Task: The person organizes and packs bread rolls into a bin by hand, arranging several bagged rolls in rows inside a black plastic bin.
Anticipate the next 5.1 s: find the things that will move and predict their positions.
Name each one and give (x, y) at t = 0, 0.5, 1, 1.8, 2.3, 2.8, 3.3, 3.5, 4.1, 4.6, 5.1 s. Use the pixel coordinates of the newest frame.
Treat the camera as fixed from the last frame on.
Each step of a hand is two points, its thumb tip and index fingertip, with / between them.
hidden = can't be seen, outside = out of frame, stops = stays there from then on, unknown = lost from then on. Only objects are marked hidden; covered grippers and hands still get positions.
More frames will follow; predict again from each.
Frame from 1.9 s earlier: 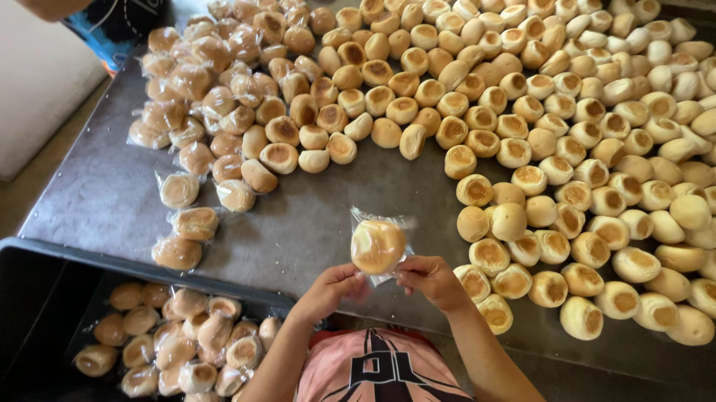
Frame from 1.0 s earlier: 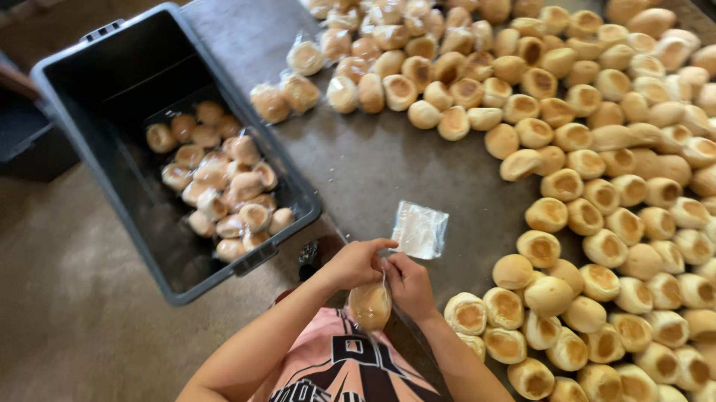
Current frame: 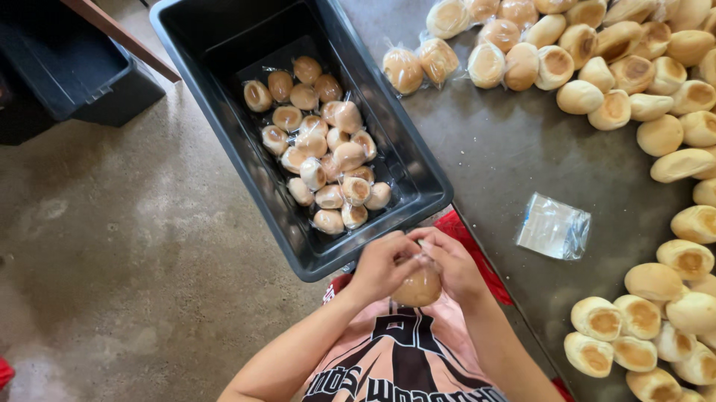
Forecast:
black plastic bin: (300, 128) (300, 128) (265, 109) (258, 104) (249, 108) (248, 106) (248, 105) (250, 107) (258, 107) (264, 106) (258, 112)
bagged bread roll: (417, 285) (301, 183) hidden hidden hidden hidden hidden hidden hidden hidden hidden
bagged bread roll: (403, 69) (403, 69) (403, 69) (268, 31) hidden hidden hidden hidden hidden hidden hidden
bagged bread roll: (437, 60) (437, 60) (409, 40) hidden hidden hidden hidden hidden hidden hidden hidden
pale bagged bread roll: (447, 17) (447, 17) (447, 17) (447, 17) (392, 18) hidden hidden hidden hidden hidden hidden
bagged bread roll: outside outside outside outside outside (449, 3) (419, 27) (371, 78) hidden hidden hidden
bagged bread roll: (499, 36) (499, 36) (499, 36) (499, 36) (499, 36) (459, 45) (437, 71) (427, 82) (408, 106) (408, 106) (413, 101)
bagged bread roll: hidden (492, 24) (492, 24) (492, 24) (492, 24) (493, 14) (471, 20) (414, 50) (407, 59) (287, 45) hidden
pale bagged bread roll: (486, 65) (486, 65) (486, 65) (486, 65) (486, 65) (486, 65) (441, 88) (427, 122) (427, 133) stops
left hand: (423, 262)/(417, 255) (300, 215)/(284, 180) (331, 237)/(326, 219) (328, 231)/(327, 227) (328, 236)/(327, 232) (332, 235)/(330, 231) (329, 235)/(328, 234) (331, 236)/(330, 234) stops
right hand: (428, 245)/(421, 249) (398, 122)/(409, 80) (409, 43)/(434, 27) (382, 15)/outside (384, 13)/outside (440, 3)/outside (409, 38)/(437, 25) (370, 98)/(391, 76) (365, 87)/(380, 53) (361, 57)/(365, 31) (409, 115)/(413, 84)

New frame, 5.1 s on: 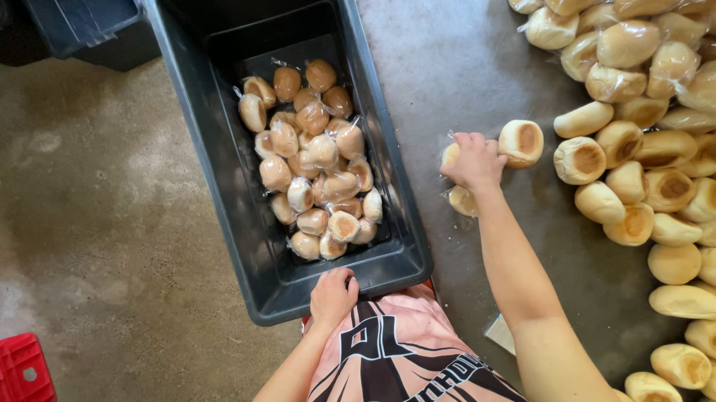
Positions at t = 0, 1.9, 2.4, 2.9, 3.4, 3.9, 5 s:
black plastic bin: (293, 151) (263, 145) (247, 153) (266, 134) (280, 136) (280, 138) (278, 142)
bagged bread roll: hidden outside outside (420, 79) (413, 98) (413, 98) hidden
bagged bread roll: hidden outside outside (449, 83) (416, 175) stops
bagged bread roll: hidden hidden hidden (481, 30) (472, 64) (472, 64) (466, 72)
left hand: (353, 279)/(351, 276) (360, 289)/(356, 281) (345, 301)/(339, 295) (345, 266)/(340, 265) (345, 261)/(341, 258) (347, 263)/(343, 260) (345, 269)/(340, 266)
right hand: (448, 168)/(459, 135) outside outside (430, 62)/(453, 52) (463, 106)/(494, 84) (450, 143)/(464, 99) (447, 78)/(479, 45)

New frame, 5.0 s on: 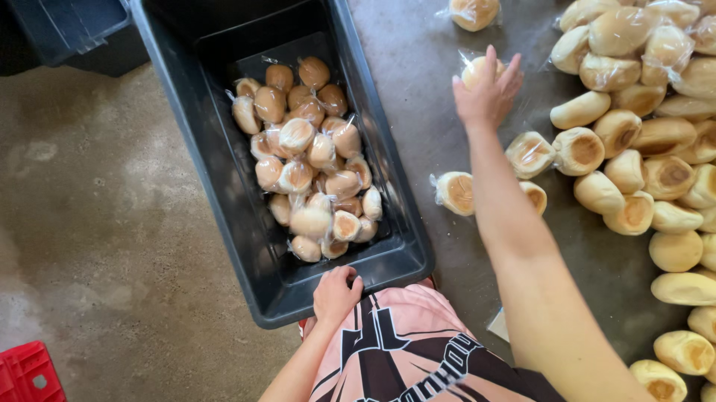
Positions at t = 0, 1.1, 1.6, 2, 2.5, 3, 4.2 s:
black plastic bin: (285, 151) (279, 149) (280, 152) (279, 155) (266, 153) (260, 150) (294, 143)
bagged bread roll: (456, 192) (458, 184) (372, 243) (360, 238) (360, 238) hidden hidden
pale bagged bread roll: (528, 154) (401, 186) (295, 238) (295, 238) (295, 238) (295, 238) hidden
large bagged bread roll: hidden hidden hidden hidden (520, 141) (520, 141) (439, 123)
left hand: (359, 278)/(353, 275) (361, 275)/(356, 272) (362, 276)/(357, 272) (360, 279)/(356, 276) (358, 279)/(352, 276) (360, 277)/(356, 275) (428, 179)/(407, 153)
right hand: (456, 80)/(489, 45) (452, 192)/(469, 149) (413, 184)/(420, 167) (481, 96)/(507, 63) (387, 188)/(390, 167) (503, 215)/(515, 178) (433, 142)/(453, 115)

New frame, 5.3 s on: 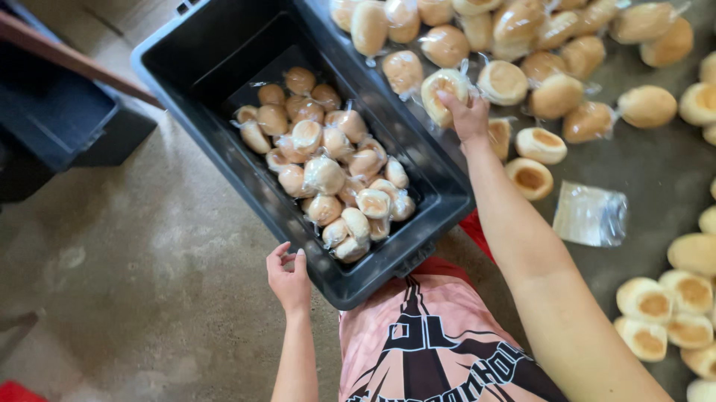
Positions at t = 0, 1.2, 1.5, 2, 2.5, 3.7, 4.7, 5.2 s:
bread roll: hidden outside (618, 387) (650, 342) (679, 360) (649, 309) (685, 255) (671, 253)
bread roll: hidden hidden hidden hidden hidden (638, 340) (654, 282) (642, 289)
left hand: (301, 250)/(289, 243) (480, 295)/(485, 285) (517, 334)/(518, 324) (564, 331)/(563, 319) (636, 340)/(640, 324) (605, 349)/(645, 332) (632, 299)/(667, 269) (623, 302)/(650, 267)
right hand: (435, 98)/(443, 89) (579, 387)/(590, 386) (610, 365)/(646, 378) (640, 324)/(672, 327) (701, 342)/outside (673, 334)/(703, 338) outside outside

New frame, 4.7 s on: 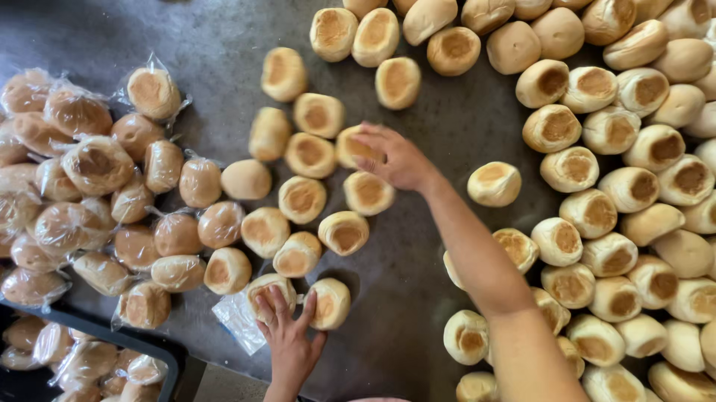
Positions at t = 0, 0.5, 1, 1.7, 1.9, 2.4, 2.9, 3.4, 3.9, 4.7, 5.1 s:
bread roll: (270, 296) (273, 294) (269, 303) (355, 186) (319, 147) hidden hidden hidden hidden hidden hidden
bread roll: (327, 303) (336, 309) (332, 316) (398, 214) (365, 162) hidden hidden hidden hidden hidden hidden
bread roll: hidden hidden hidden hidden hidden hidden outside outside (416, 370) (396, 378) (396, 378)
left hand: (325, 331)/(314, 290) (329, 335)/(312, 294) (324, 336)/(304, 299) (408, 240)/(395, 199) (379, 184)/(353, 147) (319, 258)/(300, 228) (316, 389)/(315, 360) (286, 401)/(286, 376) (281, 362)/(278, 340) (337, 267)/(310, 244) (339, 257)/(306, 238)
right hand: (360, 153)/(365, 125) (461, 98)/(484, 54) (513, 102)/(530, 93) (493, 12)/outside outside (422, 142)/(423, 111) (483, 330)/(515, 327) (446, 370)/(475, 368) (428, 394)/(458, 380) (460, 270)/(468, 254) (689, 151)/outside

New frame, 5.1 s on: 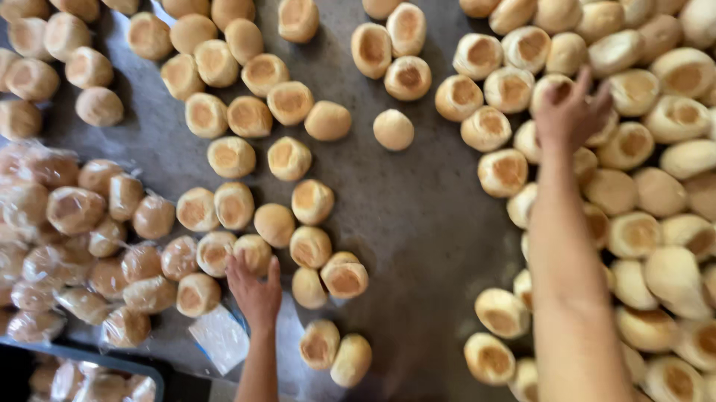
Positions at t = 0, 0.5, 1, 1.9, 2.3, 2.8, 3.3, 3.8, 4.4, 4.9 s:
bread roll: (351, 360) (351, 360) (351, 360) (293, 335) (307, 354) (268, 353) (291, 347) stops
bread roll: (320, 344) (320, 344) (320, 344) (248, 353) (236, 370) stops
left hand: (276, 263)/(241, 253) (291, 263)/(275, 247) (266, 259)/(239, 235) (294, 358)/(315, 338) (326, 393)/(343, 382) (319, 367)/(323, 353) outside/(468, 387) outside (413, 341)/(405, 305) outside
right hand: (542, 86)/(580, 67) (282, 110)/(285, 88) (540, 170)/(564, 155) outside/(491, 395) (455, 395)/(464, 375) outside (516, 321)/(534, 301) outside (416, 194)/(419, 171) (512, 330)/(539, 312)

